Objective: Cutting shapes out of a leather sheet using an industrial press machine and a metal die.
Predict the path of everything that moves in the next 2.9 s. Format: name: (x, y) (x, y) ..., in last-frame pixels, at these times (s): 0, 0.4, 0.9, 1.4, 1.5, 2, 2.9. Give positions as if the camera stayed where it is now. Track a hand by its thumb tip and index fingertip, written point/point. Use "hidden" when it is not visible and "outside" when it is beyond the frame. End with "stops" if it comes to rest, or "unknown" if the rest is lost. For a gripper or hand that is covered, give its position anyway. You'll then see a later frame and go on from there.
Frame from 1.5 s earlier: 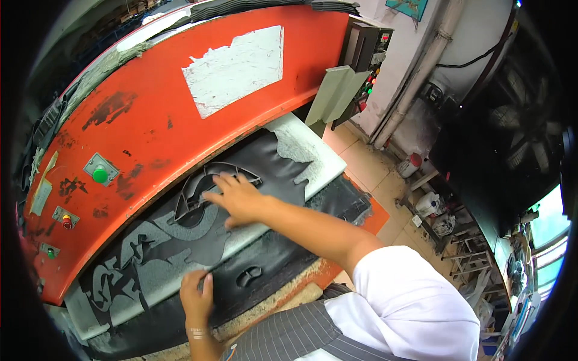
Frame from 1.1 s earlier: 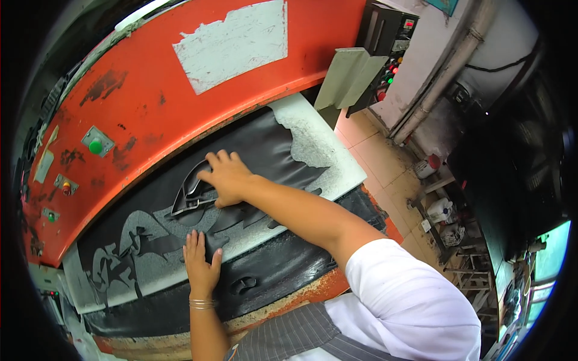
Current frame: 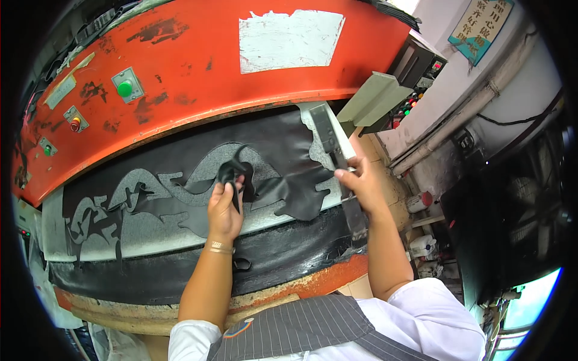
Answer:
curved metal cutting die: (336, 162) (241, 197) (277, 238) (292, 239) (313, 231) (334, 233) (299, 169)
black leather sheet with cutouts: (199, 180) (186, 180) stops
cut black leather pieces: hidden hidden (257, 221) (263, 217) (273, 225) (281, 249) (254, 270)
left hand: (229, 183)/(231, 175) (254, 209)/(250, 197) (275, 221)/(269, 201) (284, 233)/(282, 221) (274, 240)/(271, 227) (269, 259)/(270, 238) (256, 288)/(249, 264)
right hand: (336, 173)/(344, 165) (258, 237)/(262, 217) (277, 266)/(274, 208) (293, 271)/(292, 227) (306, 253)/(321, 211) (332, 255)/(340, 218) (302, 193)/(318, 159)

